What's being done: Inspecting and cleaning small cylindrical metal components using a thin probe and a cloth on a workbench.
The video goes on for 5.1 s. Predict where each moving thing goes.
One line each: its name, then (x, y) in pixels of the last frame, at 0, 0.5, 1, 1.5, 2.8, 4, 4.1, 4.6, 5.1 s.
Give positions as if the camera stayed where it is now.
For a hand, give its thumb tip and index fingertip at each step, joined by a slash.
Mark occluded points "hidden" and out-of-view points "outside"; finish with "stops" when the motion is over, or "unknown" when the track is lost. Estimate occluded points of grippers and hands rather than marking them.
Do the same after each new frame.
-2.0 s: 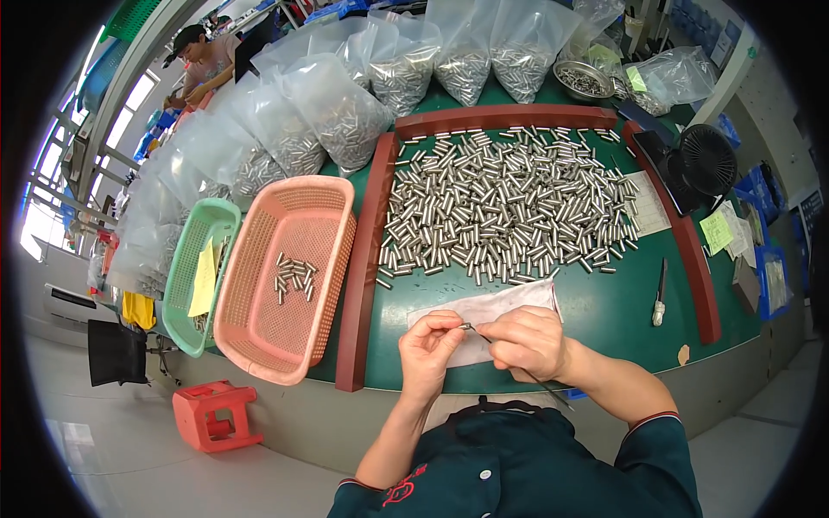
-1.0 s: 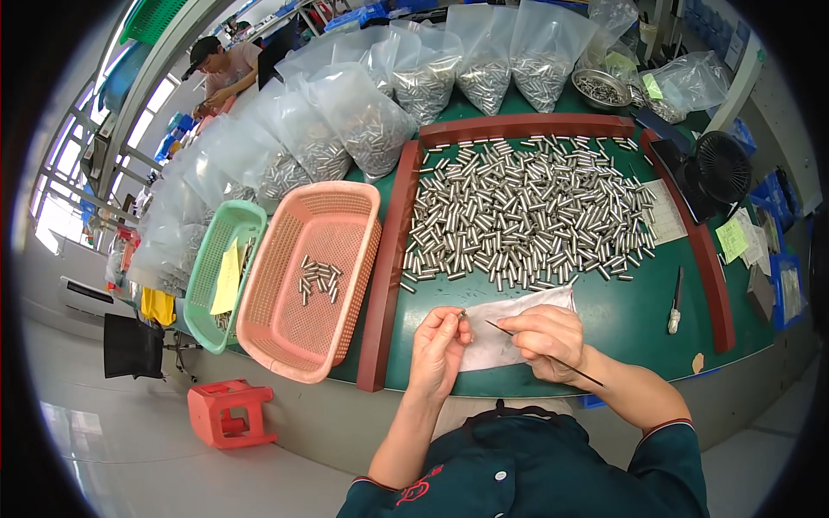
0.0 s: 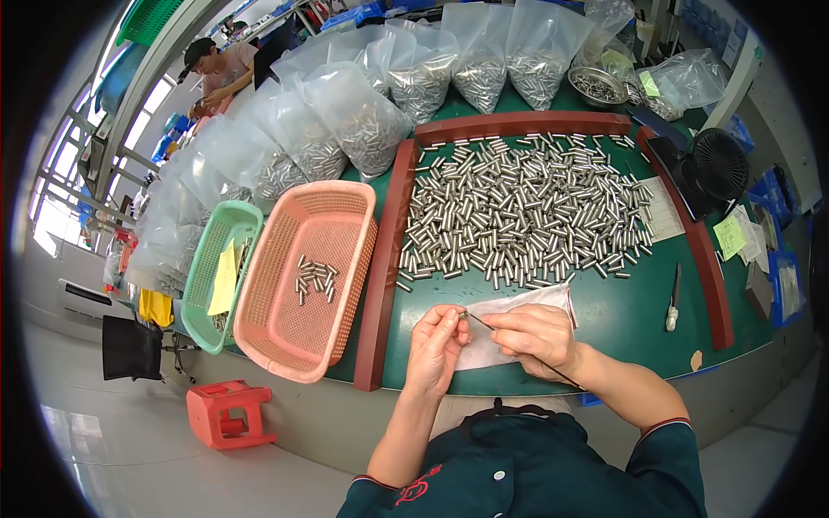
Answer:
thin black metal probe: (525, 350) (543, 336) (543, 337) (539, 335) (544, 333) (547, 323) (547, 321) (557, 320) (549, 325)
small steel cylinder: (462, 315) (456, 311) (445, 325) (446, 317) (472, 321) hidden hidden hidden hidden
small steel cylinder: (452, 273) (452, 273) (452, 273) (452, 273) (452, 273) (452, 273) (452, 272) (471, 282) (483, 295)
left hand: (447, 312)/(458, 312) (444, 312)/(457, 303) (430, 319)/(438, 320) (433, 315)/(440, 313) (477, 327)/(475, 318) (438, 284)/(434, 281) (443, 280)/(441, 277) (469, 286)/(465, 278) (474, 301)/(477, 294)
right hand: (491, 348)/(494, 335) (509, 333)/(508, 321) (509, 332)/(510, 321) (505, 331)/(504, 321) (508, 330)/(509, 319) (511, 318)/(513, 309) (511, 315)/(513, 306) (521, 311)/(523, 302) (510, 316)/(515, 307)

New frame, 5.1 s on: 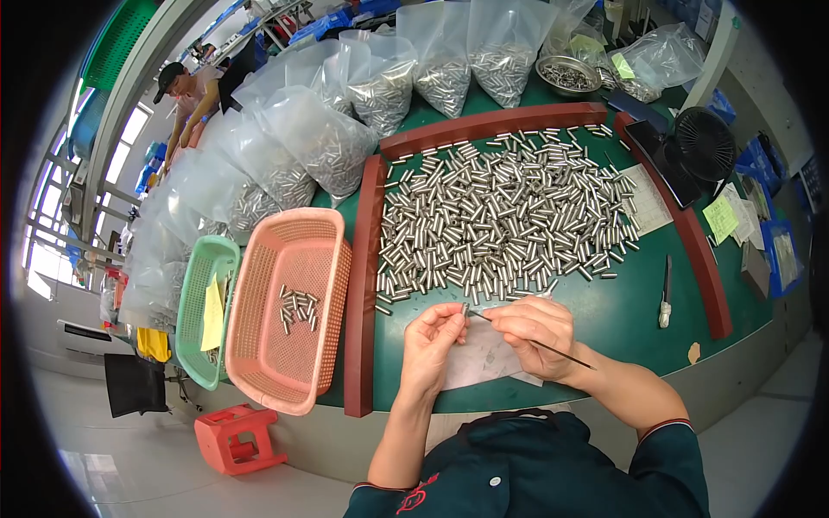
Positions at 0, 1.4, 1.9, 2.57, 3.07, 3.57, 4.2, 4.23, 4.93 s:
thin black metal probe: (532, 341) (523, 340) (514, 348) (530, 343) (530, 342) (529, 341) (540, 341) (540, 340) (528, 345)
small steel cylinder: (464, 311) (456, 318) (459, 319) (449, 316) (447, 319) (454, 319) (456, 322) (456, 322) (448, 339)
left hand: (456, 317)/(458, 309) (442, 322)/(451, 312) (449, 325)/(456, 316) (442, 319)/(444, 302) (431, 316)/(434, 319) (439, 319)/(439, 319) (453, 329)/(455, 309) (453, 330)/(454, 311) (450, 349)/(445, 333)

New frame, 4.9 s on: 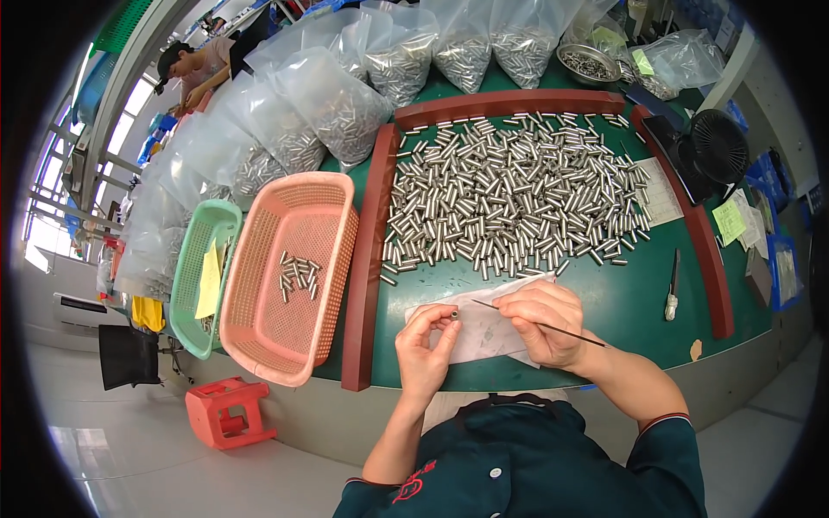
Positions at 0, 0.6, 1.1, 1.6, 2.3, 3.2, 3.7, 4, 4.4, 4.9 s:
thin black metal probe: (539, 324) (520, 334) (515, 343) (557, 323) (531, 325) (532, 306) (531, 319) (520, 334) (518, 340) (544, 310)
small steel cylinder: (453, 315) (458, 315) (459, 317) (465, 320) (464, 319) (461, 318) (462, 324) (466, 323) (471, 326) (446, 340)
left hand: (454, 325)/(450, 309) (457, 325)/(451, 306) (456, 325)/(451, 315) (460, 328)/(458, 317) (459, 326)/(457, 315) (457, 326)/(453, 315) (462, 332)/(457, 321) (463, 333)/(460, 322) (465, 331)/(464, 323) (443, 346)/(436, 337)
right hand: (505, 316)/(503, 310) (483, 332)/(485, 324) (483, 336)/(485, 328) (514, 313)/(521, 309) (496, 316)/(501, 315) (498, 308)/(499, 309) (494, 319)/(498, 321) (487, 329)/(494, 327) (479, 331)/(487, 330) (506, 310)/(511, 312)

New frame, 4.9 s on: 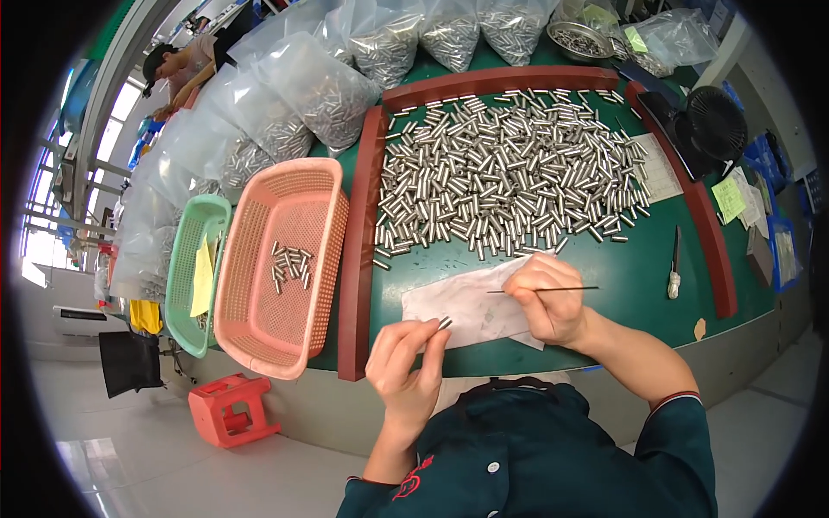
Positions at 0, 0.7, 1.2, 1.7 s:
thin black metal probe: (544, 289) (522, 268) (511, 269) (530, 263)
small steel cylinder: (443, 324) (439, 325) (418, 351) (390, 404)
left hand: (440, 330)/(432, 321) (439, 330)/(430, 329) (432, 343)/(425, 342) (373, 404)/(386, 404)
right hand: (504, 289)/(510, 291) (492, 280)/(501, 287) (487, 282)/(497, 288) (508, 268)/(512, 278)

